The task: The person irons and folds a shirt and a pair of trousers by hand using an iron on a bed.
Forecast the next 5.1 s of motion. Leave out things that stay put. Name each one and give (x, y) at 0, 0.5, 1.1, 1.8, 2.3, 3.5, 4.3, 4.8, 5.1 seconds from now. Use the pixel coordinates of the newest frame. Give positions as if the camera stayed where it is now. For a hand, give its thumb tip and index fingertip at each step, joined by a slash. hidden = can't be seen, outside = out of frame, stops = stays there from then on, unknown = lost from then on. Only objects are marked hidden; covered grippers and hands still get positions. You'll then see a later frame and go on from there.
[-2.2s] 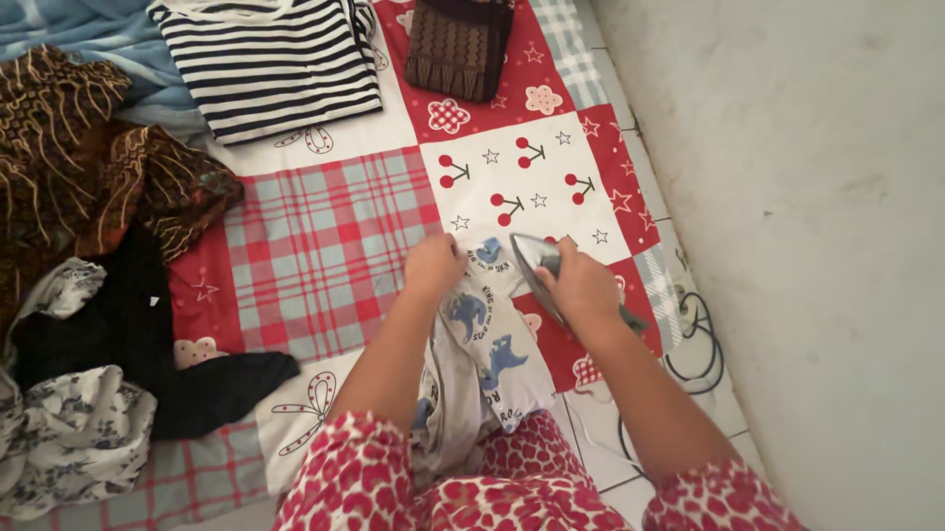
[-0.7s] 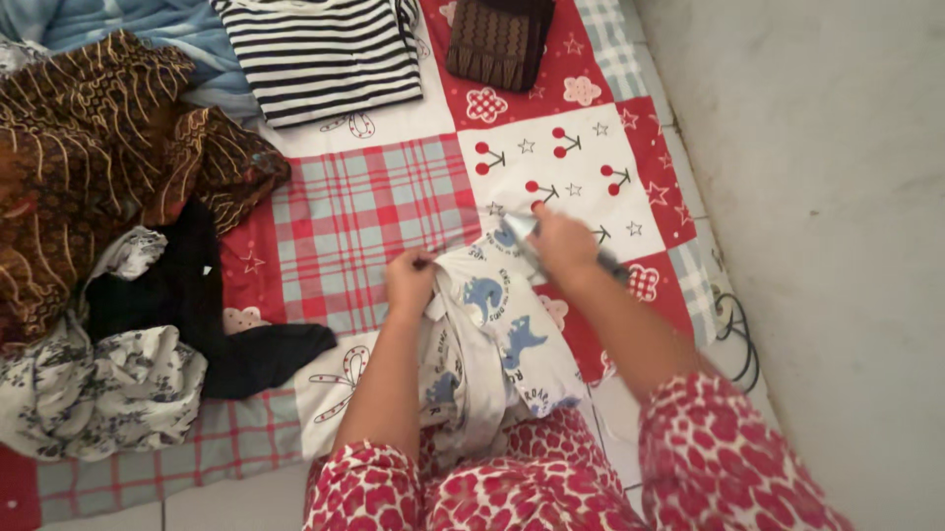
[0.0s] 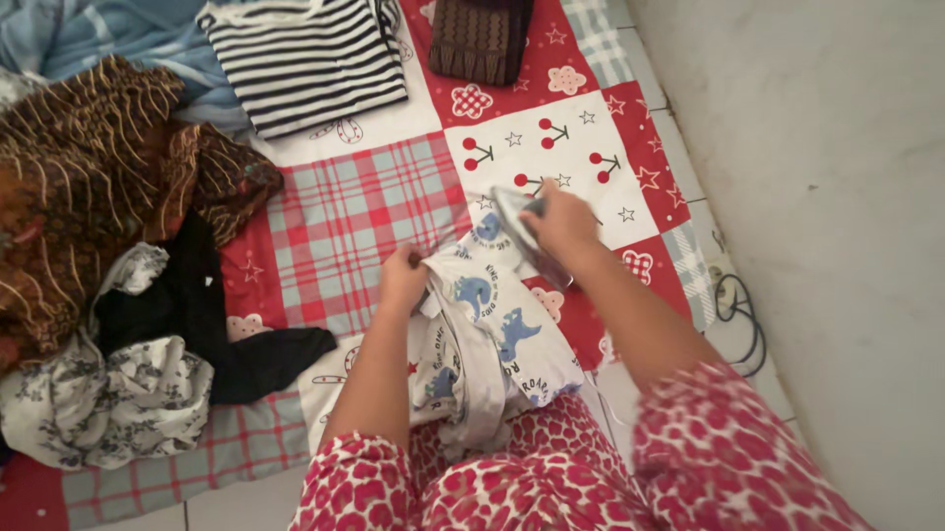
grey clothes iron: (532, 233) (654, 213) (648, 221) (648, 221) (648, 221) (648, 221) (648, 221) (648, 221) (609, 188)
white dinosaur-print shirt: (484, 336) (477, 336) (476, 360) (502, 523) (428, 357) (435, 382) (447, 344) (447, 319) (443, 322)
left hand: (423, 264)/(420, 257) (451, 261)/(442, 258) (457, 285)/(459, 283) outside/(304, 508) (362, 362)/(361, 334) (343, 344)/(342, 332) (323, 283)/(296, 267) (356, 335)/(332, 315) (343, 320)/(329, 295)
right hand: (522, 216)/(545, 197) (664, 227)/(695, 219) (663, 227)/(715, 219) (711, 388)/(692, 352) (489, 307)/(479, 290) (505, 294)/(502, 288) (503, 250)/(500, 209) (646, 254)/(705, 248) (617, 196)/(642, 176)

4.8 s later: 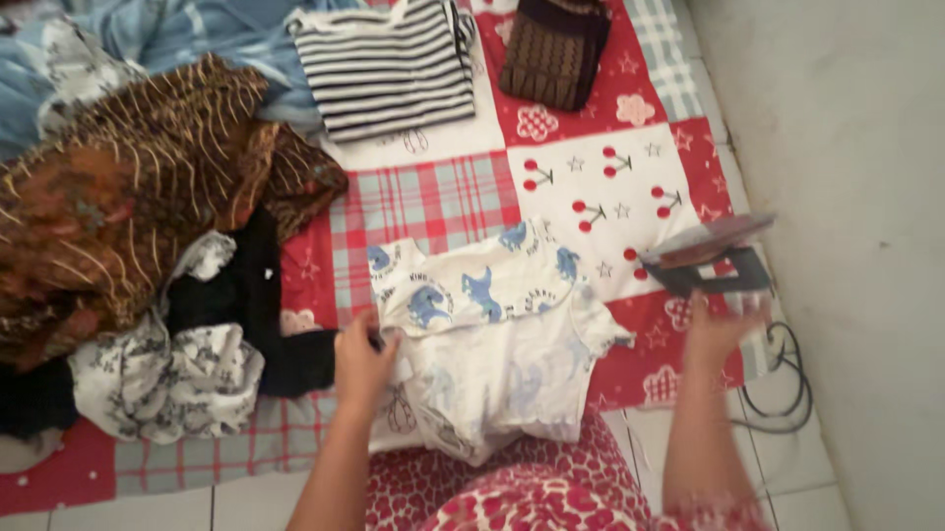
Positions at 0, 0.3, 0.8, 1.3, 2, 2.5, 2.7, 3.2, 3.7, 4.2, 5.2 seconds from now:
grey clothes iron: (706, 258) (671, 229) (480, 272) (488, 274) (496, 226) (668, 186) (542, 239) (457, 301) (430, 309) (412, 311) (463, 301)
white dinosaur-print shirt: (487, 336) (483, 338) (482, 342) (482, 343) (486, 330) (489, 328) (483, 335) (486, 346) (479, 347) stops
left hand: (397, 340)/(377, 318) (387, 324)/(376, 298) (405, 319)/(382, 277) (404, 335)/(376, 278) (401, 331)/(377, 279) (398, 329)/(378, 284) (392, 335)/(375, 286) (381, 338)/(372, 289) (372, 334)/(363, 336) (380, 340)/(369, 348) (365, 345)/(358, 350)
right hand: (694, 296)/(759, 298) (676, 237)/(704, 219) (465, 283)/(488, 256) (484, 285)/(506, 260) (494, 209)/(518, 194) (675, 162)/(696, 169) (546, 250)/(563, 223) (445, 311)/(463, 280) (421, 319)/(433, 287) (407, 322)/(427, 292) (451, 314)/(465, 284)

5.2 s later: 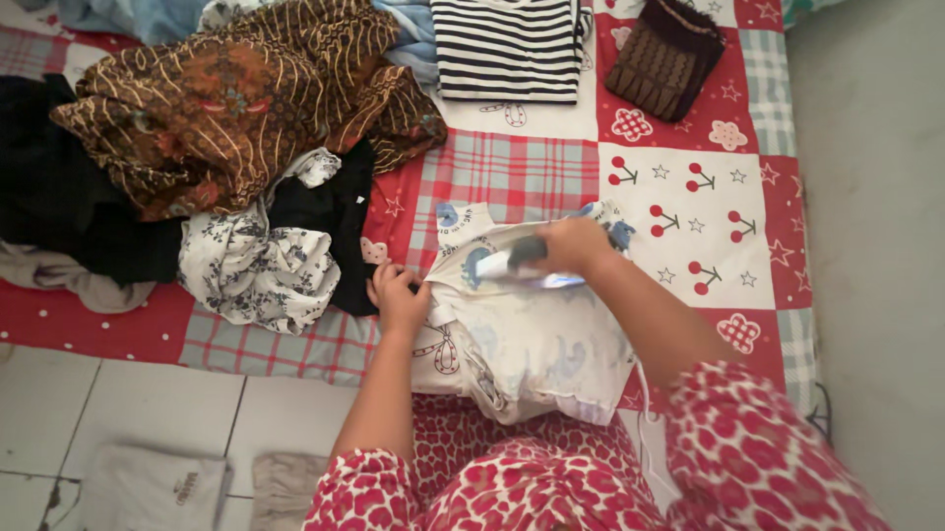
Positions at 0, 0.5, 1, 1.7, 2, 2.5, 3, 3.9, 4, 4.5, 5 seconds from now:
grey clothes iron: (543, 257) (804, 230) (888, 300) outside (845, 246) (624, 230) (626, 235) (600, 229) (555, 244) (554, 248) (542, 249)
white dinosaur-print shirt: (524, 317) (534, 302) (542, 297) (537, 307) (552, 308) (541, 310) (544, 314) (541, 315) (531, 320) (535, 321) (546, 317)
left hand: (427, 284)/(420, 286) (438, 383)/(450, 363) (602, 290)/(608, 282) (633, 303)/(635, 287) (522, 311)/(521, 285) (483, 296)/(482, 290) (475, 307)/(474, 303) (440, 224)/(432, 225) (439, 227)/(431, 229) (435, 228)/(430, 234) (451, 291)/(441, 284)
right hand: (523, 270)/(541, 247) (786, 242)/(788, 235) (842, 304)/(851, 298) (888, 325)/(890, 319) (795, 237)/(813, 228) (577, 248)/(600, 234) (581, 250)/(603, 231) (563, 252)/(584, 231) (523, 275)/(543, 255) (524, 271)/(539, 246) (515, 272)/(539, 250)

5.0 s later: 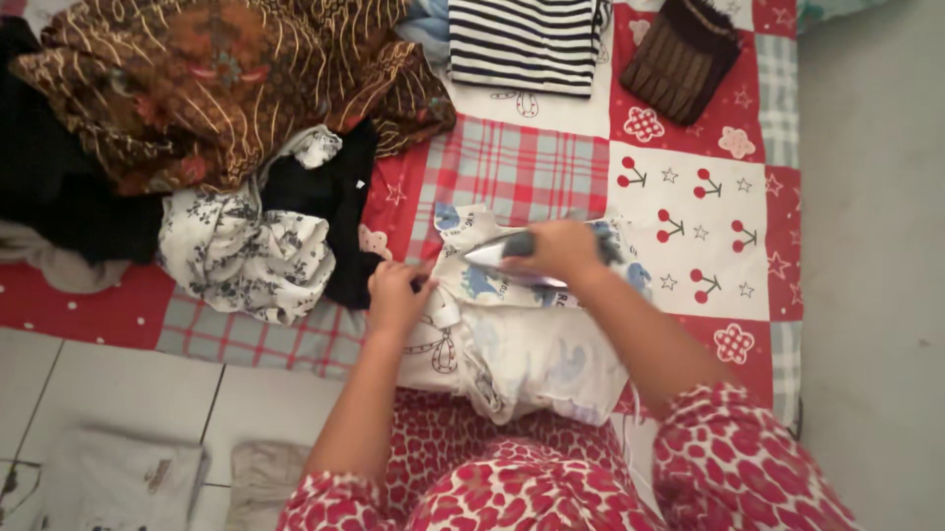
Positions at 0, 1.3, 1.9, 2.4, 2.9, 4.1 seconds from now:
grey clothes iron: (532, 254) (781, 324) (809, 343) stops
white dinosaur-print shirt: (532, 317) (534, 301) (637, 380) (587, 410) (631, 324) (515, 227)
left hand: (435, 289)/(425, 282) (478, 394)/(485, 385) (630, 318)/(641, 271) (559, 392)/(610, 388) (627, 265)/(620, 219) (419, 323)/(415, 313)
right hand: (503, 272)/(527, 249) (790, 339)/(797, 334) (826, 384)/(916, 411) (630, 383)/(619, 371) (741, 252)/(735, 255) (621, 216)/(611, 223)

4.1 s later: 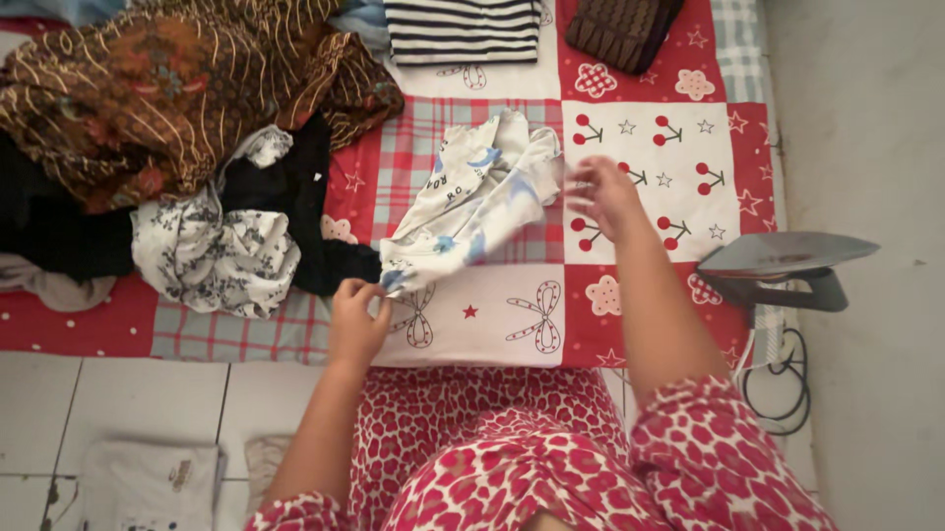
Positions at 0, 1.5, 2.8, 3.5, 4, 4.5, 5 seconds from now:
grey clothes iron: (780, 270) (780, 270) (780, 270) (780, 270) (780, 270) (702, 237) (497, 283)
white dinosaur-print shirt: (472, 199) outside (493, 182) (493, 194) (503, 185) (482, 186) (479, 174)
left hand: (390, 303)/(386, 294) outside (464, 319)/(459, 317) (457, 330)/(460, 313) (449, 329)/(448, 310) (432, 269)/(422, 265) (426, 273)/(418, 272)

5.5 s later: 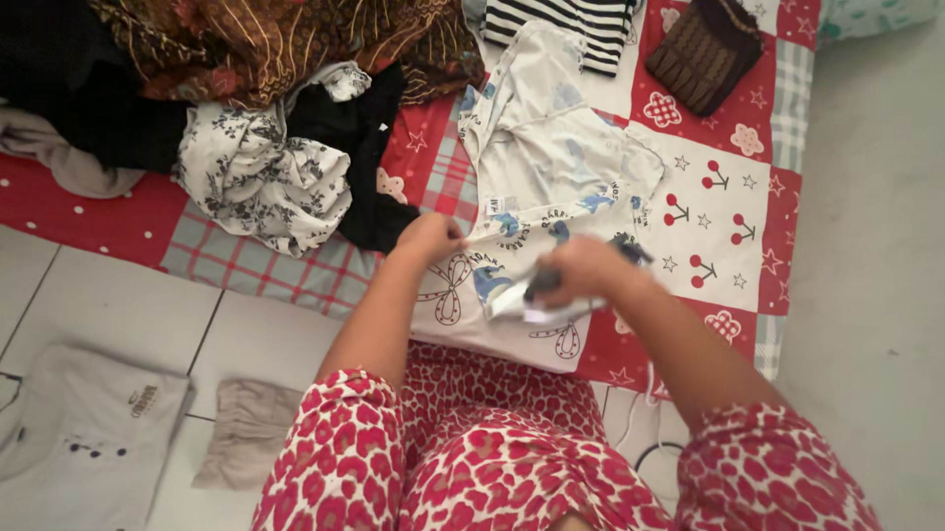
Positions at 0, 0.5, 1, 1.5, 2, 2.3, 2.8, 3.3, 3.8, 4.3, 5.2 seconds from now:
grey clothes iron: (561, 286) (556, 250) (557, 265) (586, 241) (626, 250) (712, 246) (715, 215) (715, 213) (758, 199) (690, 235) (556, 246)
left hand: (465, 244)/(458, 238) (461, 242)/(455, 238) (460, 241)/(454, 237) (458, 242)/(453, 239) (459, 242)/(452, 239) (461, 237)/(452, 235) (472, 233)/(455, 237) (467, 228)/(449, 239) (488, 305)/(490, 271) (471, 314)/(474, 305) (470, 334)/(468, 328)
right hand: (539, 303)/(549, 281) (525, 273)/(537, 253) (521, 283)/(538, 266) (542, 249)/(563, 236) (567, 258)/(583, 244) (650, 232)/(672, 226) (615, 230)/(639, 224) (631, 225)/(653, 219) (645, 225)/(669, 217) (602, 259)/(619, 242) (508, 261)/(525, 239)

